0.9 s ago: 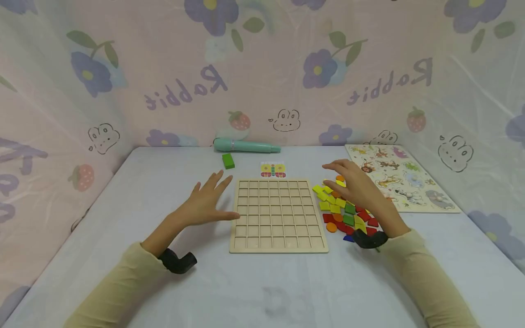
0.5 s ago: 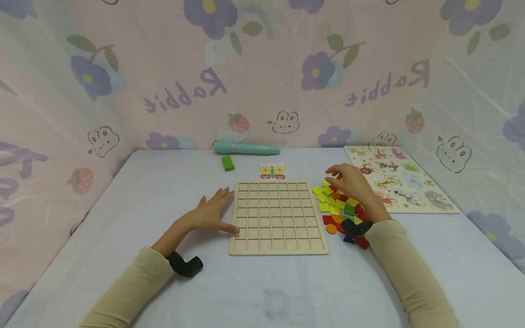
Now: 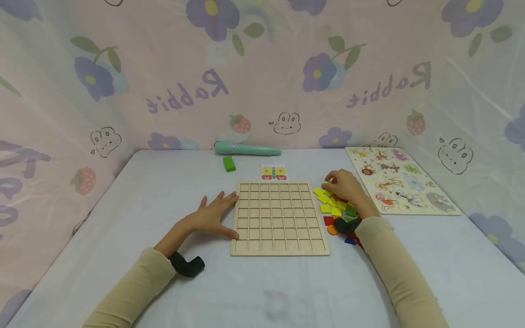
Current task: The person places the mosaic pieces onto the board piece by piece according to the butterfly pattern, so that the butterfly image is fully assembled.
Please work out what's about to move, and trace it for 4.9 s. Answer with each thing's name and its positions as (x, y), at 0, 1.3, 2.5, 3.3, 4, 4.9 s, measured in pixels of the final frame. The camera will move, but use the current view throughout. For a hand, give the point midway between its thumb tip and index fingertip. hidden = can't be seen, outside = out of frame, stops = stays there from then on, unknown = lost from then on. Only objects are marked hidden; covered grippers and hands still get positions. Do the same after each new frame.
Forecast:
yellow trapezoid tile: (327, 192) (311, 176) (244, 195) stops
right hand: (327, 184) (311, 177) (244, 196) (245, 196) (246, 196) (320, 191)

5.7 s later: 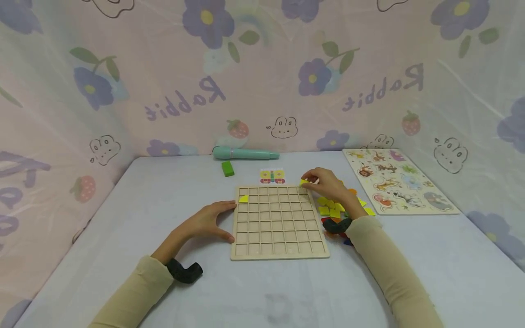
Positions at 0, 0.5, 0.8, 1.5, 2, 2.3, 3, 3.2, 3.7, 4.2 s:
yellow square tile: (304, 182) (258, 194) (254, 198) stops
yellow trapezoid tile: (340, 188) (340, 188) (340, 188) (340, 188) (339, 187) (339, 187) (338, 186) (334, 179) (272, 191) (263, 196)
right hand: (304, 185) (257, 196) (255, 199) (254, 198) (305, 182) (335, 181) (339, 187) (333, 181) (272, 193) (263, 198)

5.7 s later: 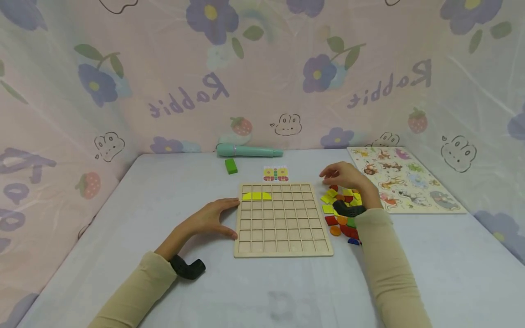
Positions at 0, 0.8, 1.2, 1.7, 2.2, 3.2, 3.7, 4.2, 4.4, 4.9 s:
orange round tile: (340, 179) (334, 176) (288, 186) (277, 195) stops
yellow trapezoid tile: (359, 196) (359, 196) (359, 196) (359, 196) (359, 196) (359, 196) (359, 196) (357, 192) (354, 187) (309, 183)
right hand: (323, 179) (334, 177) (289, 187) (277, 196) (277, 197) (353, 188) (362, 197) (359, 195) (356, 190) (312, 185)

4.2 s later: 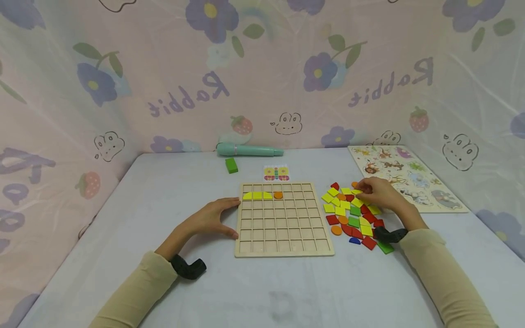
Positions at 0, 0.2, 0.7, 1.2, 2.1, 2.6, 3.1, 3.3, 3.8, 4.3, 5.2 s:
yellow trapezoid tile: (358, 191) (355, 186) (310, 183) (289, 195) stops
yellow square tile: (348, 191) (348, 191) (348, 191) (348, 191) (348, 191) (348, 191) (345, 190) (345, 188) (325, 180) (301, 193) (298, 195)
right hand: (360, 194) (357, 189) (313, 184) (291, 196) (300, 188) (341, 184) (349, 189) (347, 188) (327, 182) (302, 194) (302, 194)

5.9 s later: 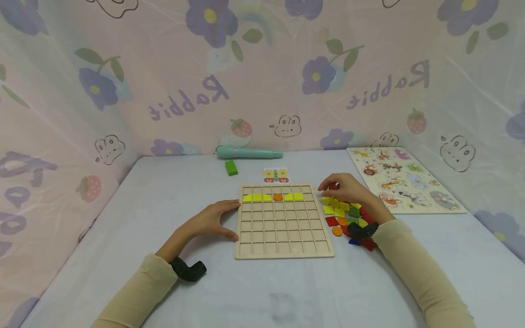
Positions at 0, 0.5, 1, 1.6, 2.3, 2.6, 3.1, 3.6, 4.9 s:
yellow trapezoid tile: hidden (335, 201) (336, 199) (320, 189) (307, 195) stops
yellow square tile: (331, 192) (331, 192) (331, 192) (331, 192) (331, 192) (331, 192) (331, 192) (328, 192) (247, 204)
right hand: (324, 193) (338, 203) (338, 202) (322, 193) (309, 197) (310, 196) (333, 189) (331, 192) (248, 206)

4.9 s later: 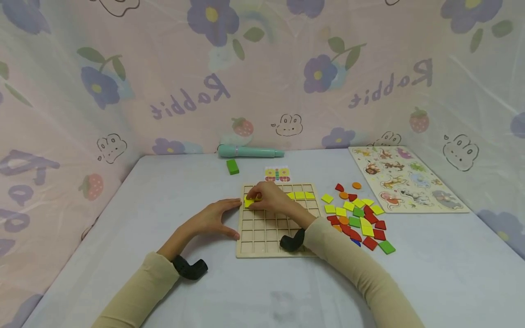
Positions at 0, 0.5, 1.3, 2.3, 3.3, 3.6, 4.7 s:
orange round tile: (357, 185) (357, 185) hidden (353, 183) (260, 204) stops
right hand: (249, 205) (247, 205) (328, 187) (353, 183) (259, 205) (259, 206) (279, 209)

